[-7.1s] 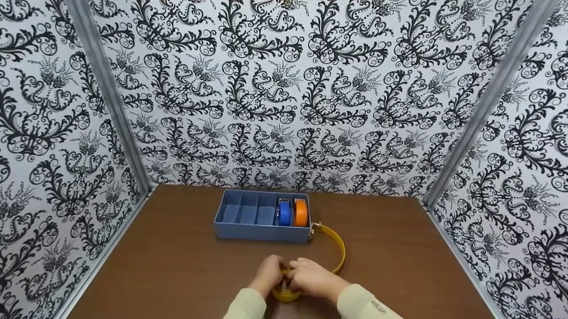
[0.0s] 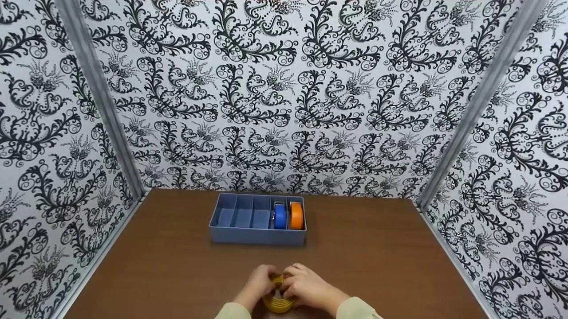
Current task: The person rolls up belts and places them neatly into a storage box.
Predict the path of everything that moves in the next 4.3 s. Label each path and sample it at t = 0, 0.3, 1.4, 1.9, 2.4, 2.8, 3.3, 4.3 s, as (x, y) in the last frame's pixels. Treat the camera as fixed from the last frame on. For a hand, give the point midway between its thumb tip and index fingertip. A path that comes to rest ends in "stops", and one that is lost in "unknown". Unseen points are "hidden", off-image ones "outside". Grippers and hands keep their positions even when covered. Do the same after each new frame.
yellow belt: (278, 295) (279, 294) (281, 294) (277, 297) (277, 296) (277, 293) (278, 285) (283, 272)
right hand: (287, 306) (287, 305) (288, 305) (285, 307) (283, 307) (283, 306) (287, 281) (289, 260)

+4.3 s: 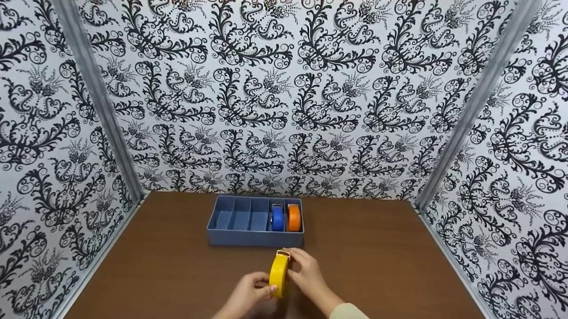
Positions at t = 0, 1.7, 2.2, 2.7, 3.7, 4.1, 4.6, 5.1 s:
yellow belt: (280, 274) hidden (259, 211) (260, 215) (259, 216) (257, 214) (258, 212) hidden
right hand: (286, 262) (295, 248) stops

